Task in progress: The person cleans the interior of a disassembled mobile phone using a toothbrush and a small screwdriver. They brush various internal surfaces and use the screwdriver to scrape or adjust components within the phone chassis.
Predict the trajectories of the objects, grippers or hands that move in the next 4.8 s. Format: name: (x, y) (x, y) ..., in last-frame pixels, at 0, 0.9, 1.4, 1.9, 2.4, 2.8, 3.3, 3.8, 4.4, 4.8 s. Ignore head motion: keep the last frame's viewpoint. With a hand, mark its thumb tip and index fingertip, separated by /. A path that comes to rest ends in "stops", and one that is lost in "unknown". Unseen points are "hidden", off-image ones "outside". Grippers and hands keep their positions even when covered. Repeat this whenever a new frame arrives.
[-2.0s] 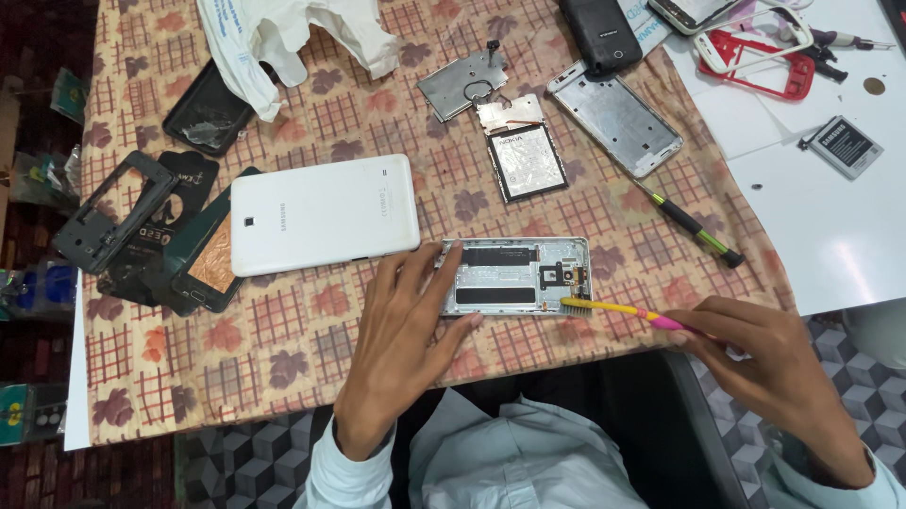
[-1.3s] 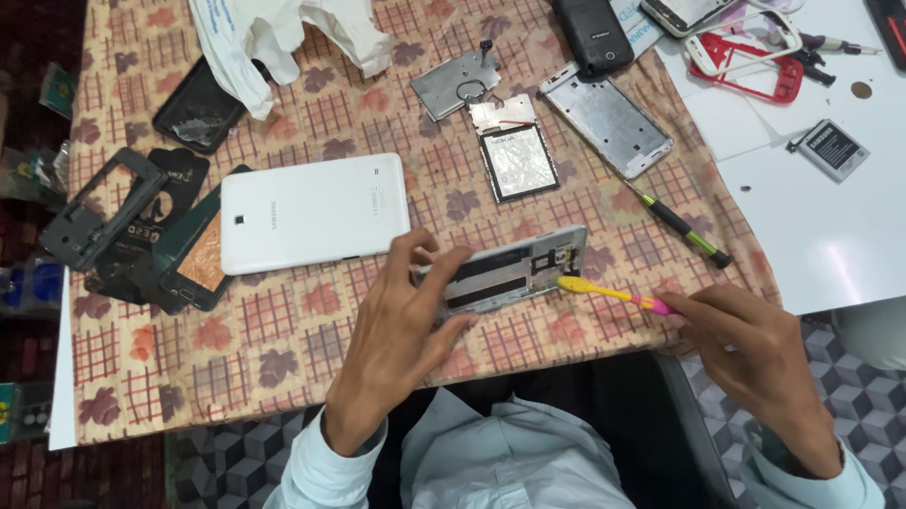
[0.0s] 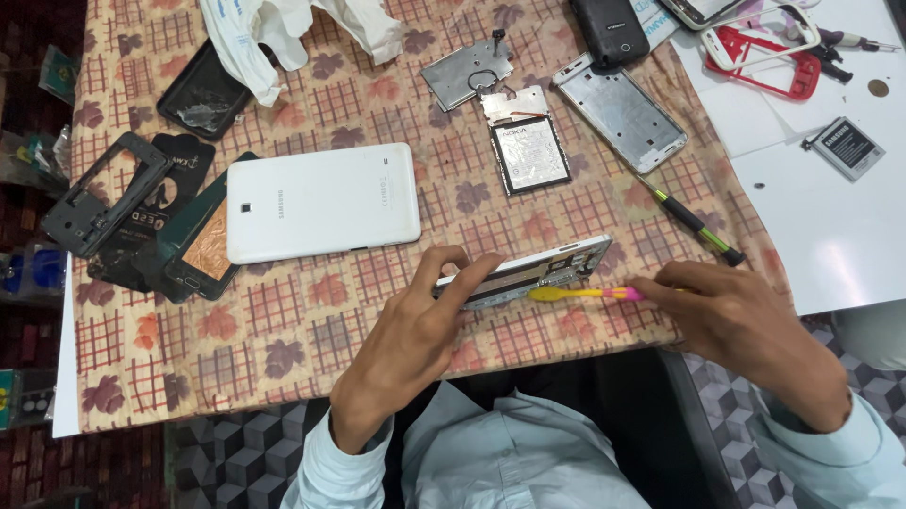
yellow and pink toothbrush: (626, 293) (580, 299) (613, 294) (640, 299) (700, 297) (669, 314) (661, 320) (621, 280) (631, 282) (641, 299)
left hand: (456, 316)/(497, 252) (468, 337)/(502, 251) (467, 345)/(498, 251) (444, 331)/(494, 248) (474, 316)/(483, 234) (495, 342)/(475, 246) (497, 342)/(470, 258) (492, 338)/(475, 269) (495, 339)/(478, 274) (496, 337)/(480, 275)
right hand: (673, 316)/(632, 275) (629, 311)/(582, 282) (665, 318)/(615, 275) (694, 332)/(652, 287) (716, 330)/(715, 290) (690, 348)/(681, 303) (692, 363)/(668, 309) (655, 328)/(629, 276) (659, 339)/(640, 283) (667, 355)/(649, 296)

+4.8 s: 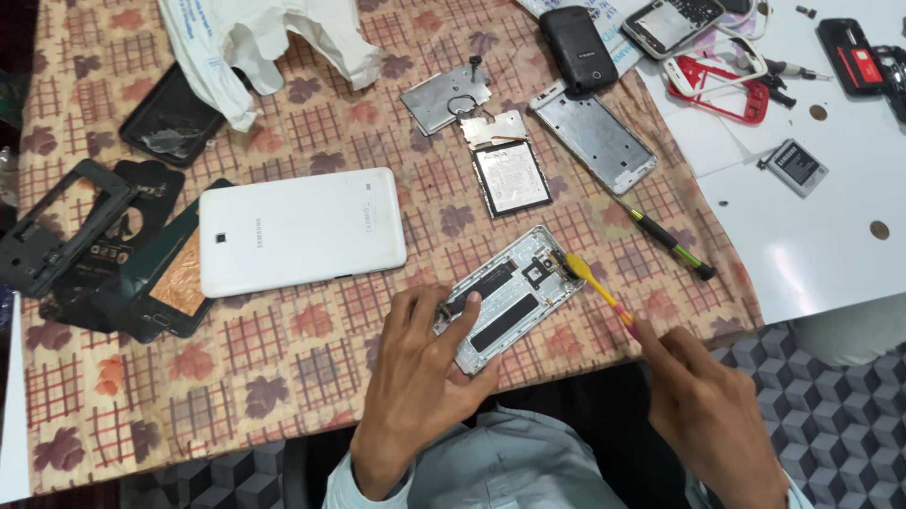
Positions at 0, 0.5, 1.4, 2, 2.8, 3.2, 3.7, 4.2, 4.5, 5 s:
yellow and pink toothbrush: (627, 320) (610, 295) (619, 304) (557, 307) (582, 288) (569, 295) (539, 311) (592, 277) (535, 308) (603, 272)
left hand: (492, 364)/(473, 302) (495, 366)/(476, 304) (494, 364)/(476, 306) (493, 369)/(478, 307) (492, 373)/(466, 300) (495, 374)/(473, 312) (495, 375)/(470, 315) stops
right hand: (654, 372)/(635, 316) (636, 348)/(620, 294) (647, 358)/(628, 303) (588, 347)/(566, 301) (623, 329)/(587, 285) (615, 332)/(577, 289) (593, 344)/(550, 303) (632, 316)/(601, 272) (596, 339)/(547, 300) (644, 309)/(610, 268)

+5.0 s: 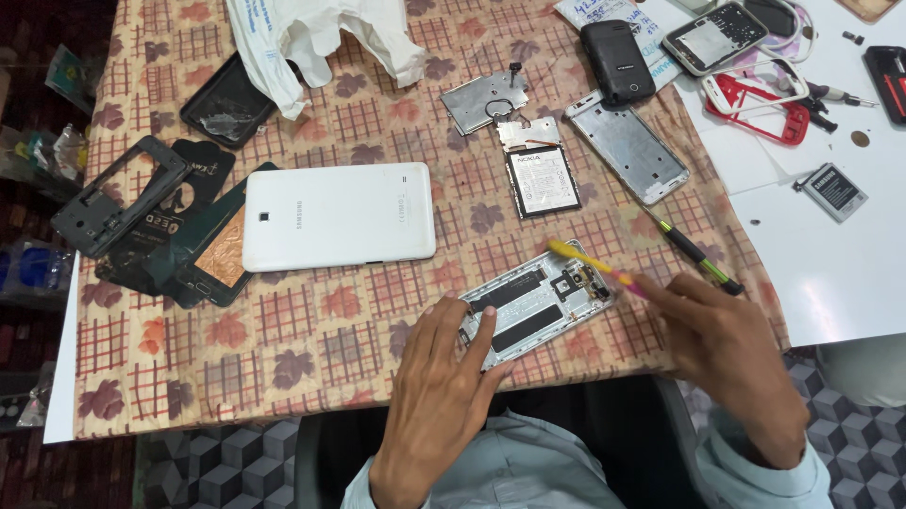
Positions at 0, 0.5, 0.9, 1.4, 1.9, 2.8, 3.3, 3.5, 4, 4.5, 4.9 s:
yellow and pink toothbrush: (623, 279) (557, 305) (625, 283) (589, 291) (589, 292) (636, 287) (635, 297) (642, 298) (662, 331) (657, 336) (650, 298)
left hand: (508, 369)/(486, 314) (507, 368)/(486, 313) (514, 369)/(490, 314) (511, 366)/(486, 317) (513, 366)/(486, 317) (518, 368)/(488, 317) (518, 368)/(494, 319) (517, 367)/(492, 317) (518, 368)/(492, 317) (527, 368)/(494, 320) (568, 400)/(521, 333)
right hand: (662, 318)/(631, 275) (607, 337)/(572, 299) (663, 328)/(633, 281) (635, 329)/(606, 287) (623, 333)/(602, 285) (668, 333)/(647, 283) (668, 343)/(648, 292) (669, 348)/(654, 297) (693, 384)/(675, 328) (675, 385)/(667, 330) (669, 351)/(662, 294)

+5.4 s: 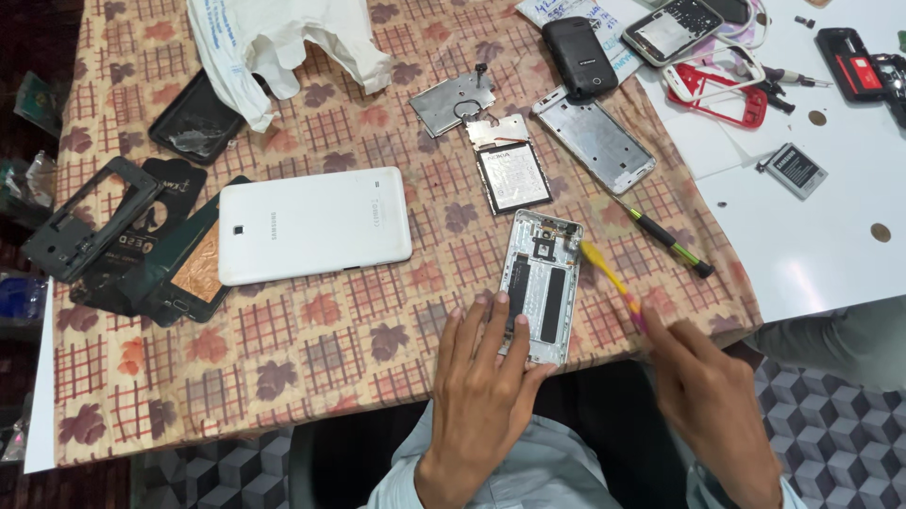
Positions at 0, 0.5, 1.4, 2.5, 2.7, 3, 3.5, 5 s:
silver phone chassis with two black strips: (539, 288) (562, 291) (568, 281) stops
yellow and pink toothbrush: (636, 310) (623, 297) (639, 328) (654, 348) (652, 344) (624, 292) (642, 317) (628, 307)
left hand: (551, 369)/(521, 323) (597, 370)/(563, 327) (564, 320)/(550, 279) (566, 321)/(551, 278) (564, 321)/(551, 279) (561, 320)/(551, 281) (563, 321)/(552, 279) (582, 338)/(552, 279)
right hand: (652, 357)/(642, 306) (632, 342)/(629, 294) (653, 376)/(648, 324) (675, 402)/(662, 342) (671, 398)/(660, 342) (640, 345)/(634, 298) (664, 373)/(652, 323) (648, 366)/(640, 317)

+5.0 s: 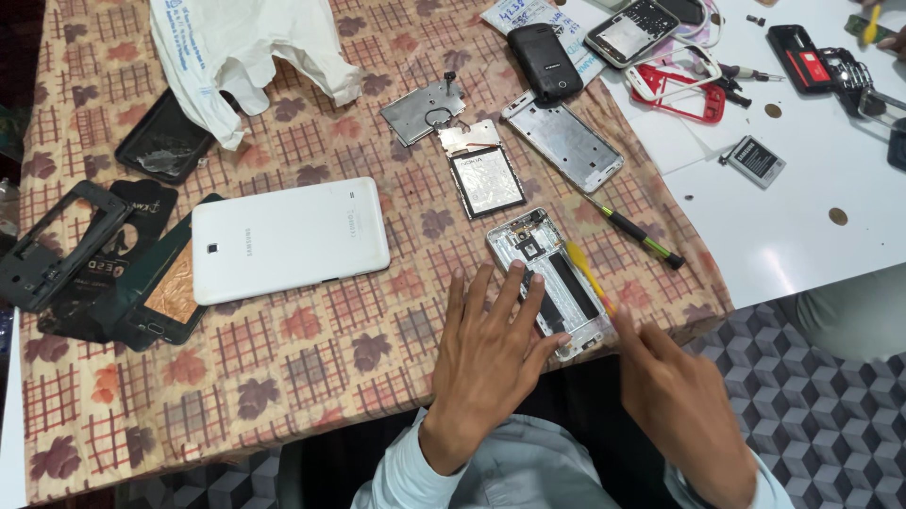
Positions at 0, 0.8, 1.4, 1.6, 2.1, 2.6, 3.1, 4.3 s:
silver phone chassis with two black strips: (551, 284) (550, 282) (551, 280) (549, 280) (549, 283) (550, 283) (545, 291) (479, 313)
yellow and pink toothbrush: (609, 304) (648, 350) (646, 352) (635, 338) (652, 354) (652, 352) (630, 292) (612, 255)
left hand: (565, 337)/(534, 280) (565, 336)/(535, 279) (562, 334)/(533, 279) (562, 334)/(534, 278) (561, 335)/(532, 280) (563, 337)/(532, 281) (548, 335)/(526, 288) (475, 426)/(451, 450)
right hand: (631, 361)/(621, 313) (670, 399)/(657, 342) (666, 402)/(653, 345) (656, 392)/(644, 337) (671, 402)/(654, 348) (672, 398)/(654, 344) (648, 331)/(635, 291) (645, 253)/(650, 226)

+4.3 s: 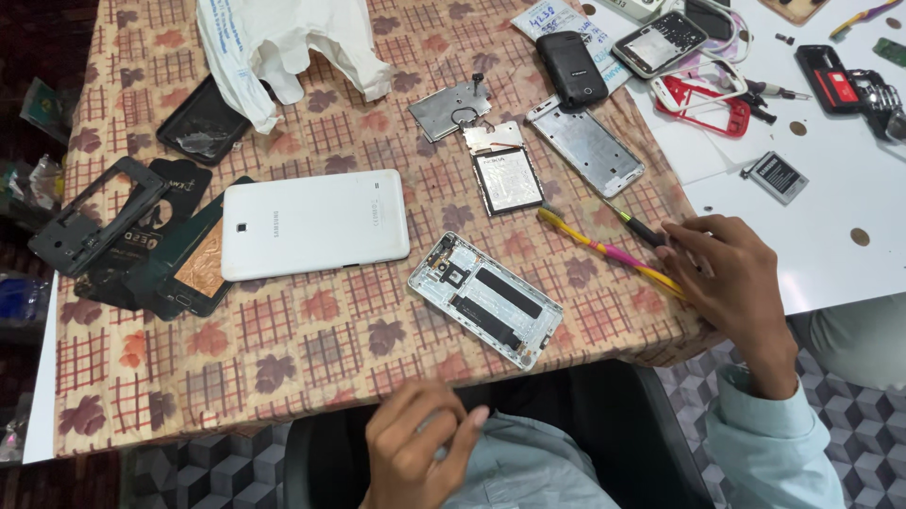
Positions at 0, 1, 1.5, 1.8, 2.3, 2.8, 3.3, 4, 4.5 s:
silver phone chassis with two black strips: (486, 301) (486, 301) (500, 299) (502, 300) stops
black and green screwdriver: (647, 235) (653, 343) (630, 320) (627, 318) (625, 294) (620, 295) (609, 300) (577, 301) (597, 306)
left hand: (479, 407)/(454, 428) (460, 359)/(465, 293) (456, 333)/(475, 232) (456, 323)/(475, 241) (468, 318)/(477, 236) (468, 320)/(475, 243) stops
right hand: (661, 252)/(667, 225) (632, 348)/(648, 329) (634, 321)/(696, 309) (633, 317)/(689, 321) (644, 296)/(697, 307) (637, 300)/(690, 305) (622, 306)/(669, 299) (585, 312)/(605, 312) (617, 322)/(599, 316)

